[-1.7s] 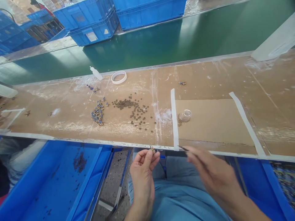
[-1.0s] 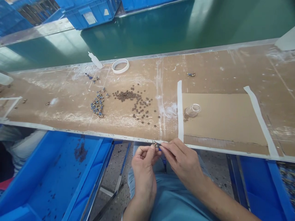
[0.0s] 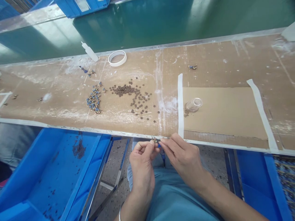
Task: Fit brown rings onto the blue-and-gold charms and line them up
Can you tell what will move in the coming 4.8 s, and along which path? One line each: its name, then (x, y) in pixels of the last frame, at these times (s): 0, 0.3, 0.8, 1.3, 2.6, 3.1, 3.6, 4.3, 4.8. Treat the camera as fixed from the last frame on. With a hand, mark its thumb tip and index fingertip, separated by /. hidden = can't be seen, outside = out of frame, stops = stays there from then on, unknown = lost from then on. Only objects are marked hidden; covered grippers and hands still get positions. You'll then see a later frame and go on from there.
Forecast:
blue-and-gold charm: (156, 142) (156, 142) (156, 141) (156, 141) (158, 141) (163, 156) (168, 162) (159, 159) (167, 163)
white-handled craft knife: (162, 143) (166, 144) (165, 143) (168, 143) (170, 140) (185, 151) (189, 152) (189, 152) (192, 156)
left hand: (156, 140)/(153, 145) (156, 140)/(154, 145) (156, 139)/(154, 143) (156, 139)/(154, 143) (158, 142)/(156, 146) (161, 161)/(159, 159) (158, 165)/(166, 165) (158, 159)/(156, 157) (168, 161)/(164, 163)
right hand: (165, 142)/(162, 146) (165, 140)/(163, 145) (165, 140)/(163, 145) (165, 139)/(163, 144) (167, 137)/(165, 142) (169, 154)/(168, 161) (171, 161)/(171, 164) (170, 155)/(164, 156) (169, 161)/(166, 166)

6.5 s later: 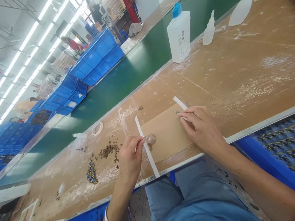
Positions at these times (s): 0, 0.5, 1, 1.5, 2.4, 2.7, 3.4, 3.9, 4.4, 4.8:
blue-and-gold charm: (146, 139) (147, 139) (118, 167) (126, 163) (124, 167) (123, 168) (125, 166) (126, 160) (127, 161) (129, 161)
left hand: (142, 139)/(145, 140) (144, 138)/(146, 140) (118, 171)/(117, 168) (124, 167)/(126, 165) (122, 170)/(123, 167) (122, 171)/(123, 167) (123, 167)/(125, 166) (124, 163)/(126, 161) (124, 164)/(127, 162) (128, 163)/(129, 161)
right hand: (183, 119)/(179, 116) (183, 118)/(180, 116) (186, 121)/(181, 116) (158, 172)/(147, 175) (141, 170)/(137, 173) (143, 169)/(139, 172) (141, 172)/(136, 175) (143, 174)/(139, 176) (141, 170)/(136, 170) (142, 170)/(138, 172)

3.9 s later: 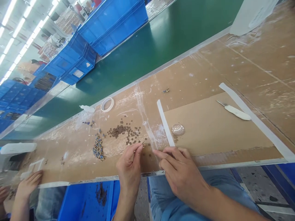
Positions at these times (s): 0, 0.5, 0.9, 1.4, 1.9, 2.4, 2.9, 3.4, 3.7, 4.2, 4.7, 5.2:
blue-and-gold charm: (143, 145) (144, 146) (146, 146) (146, 146) (147, 144) (147, 144) (149, 142) (148, 144) (151, 160) (153, 177) (155, 180) (159, 190)
left hand: (141, 147)/(143, 145) (141, 148)/(143, 146) (145, 148)/(145, 146) (144, 148)/(144, 146) (145, 145)/(146, 145) (145, 144)/(146, 144) (147, 142)/(149, 146) (146, 146)/(147, 145) (146, 165)/(146, 160) (151, 177)/(150, 173) (152, 181)/(151, 178) (157, 189)/(159, 191)
right hand: (165, 164)/(159, 165) (160, 159)/(154, 157) (162, 160)/(157, 160) (158, 159)/(154, 157) (165, 161)/(159, 162) (165, 160)/(159, 163) (164, 159)/(160, 163) (166, 159)/(158, 159) (161, 161)/(154, 161) (160, 178)/(154, 181) (161, 182)/(154, 185) (169, 189)/(160, 192)

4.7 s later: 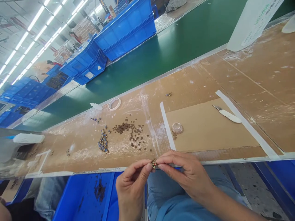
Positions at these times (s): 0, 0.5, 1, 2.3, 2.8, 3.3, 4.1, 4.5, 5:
blue-and-gold charm: (154, 165) (158, 171) (160, 170) (153, 172) (157, 174) (163, 181) (167, 184) stops
left hand: (152, 166)/(151, 163) (156, 171)/(157, 173) (160, 172)/(162, 172) (152, 169)/(152, 170) (156, 176)/(154, 172) (157, 187)/(162, 184) (160, 191)/(166, 191) (160, 189)/(166, 190) (160, 187)/(166, 187)
right hand: (159, 166)/(154, 167) (166, 172)/(158, 172) (166, 169)/(160, 170) (165, 173)/(155, 174) (165, 175)/(157, 174) (171, 179)/(163, 180) (176, 181)/(165, 185) stops

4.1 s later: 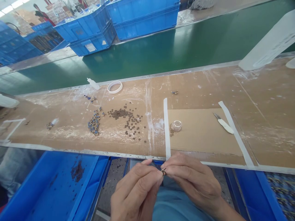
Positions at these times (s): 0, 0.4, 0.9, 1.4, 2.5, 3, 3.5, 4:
blue-and-gold charm: (164, 173) (163, 171) (163, 170) (160, 169) (163, 173) (154, 165) (154, 168) (145, 163)
left hand: (155, 178)/(163, 179) (154, 177)/(163, 178) (154, 175)/(163, 176) (150, 177)/(159, 177) (153, 181)/(161, 179) (149, 171)/(151, 166) (150, 175)/(153, 172) (144, 161)/(144, 162)
right hand: (172, 172)/(163, 173) (172, 171)/(163, 172) (170, 170)/(163, 172) (168, 168)/(162, 168) (170, 173)/(161, 173) (160, 165)/(156, 165) (158, 170)/(154, 171) (165, 171)/(155, 169)

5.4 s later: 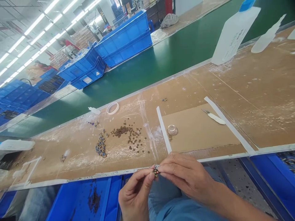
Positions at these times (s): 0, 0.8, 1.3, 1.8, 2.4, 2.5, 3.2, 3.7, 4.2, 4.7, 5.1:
blue-and-gold charm: (156, 171) (158, 99) stops
blue-and-gold charm: hidden hidden hidden hidden (142, 139) (147, 136) (163, 129) (172, 124) (173, 124) (143, 139) (144, 137)
left hand: (154, 176)/(153, 175) (146, 98)/(147, 101) (97, 135)/(95, 134) (103, 124)/(103, 123) (142, 139)/(139, 139) (148, 137)/(144, 137) (165, 130)/(162, 129) (170, 126)/(171, 127) (171, 126)/(172, 127) (143, 139)/(141, 139) (141, 139)/(142, 138)
right hand: (164, 174)/(157, 173) (201, 128)/(197, 124) unknown

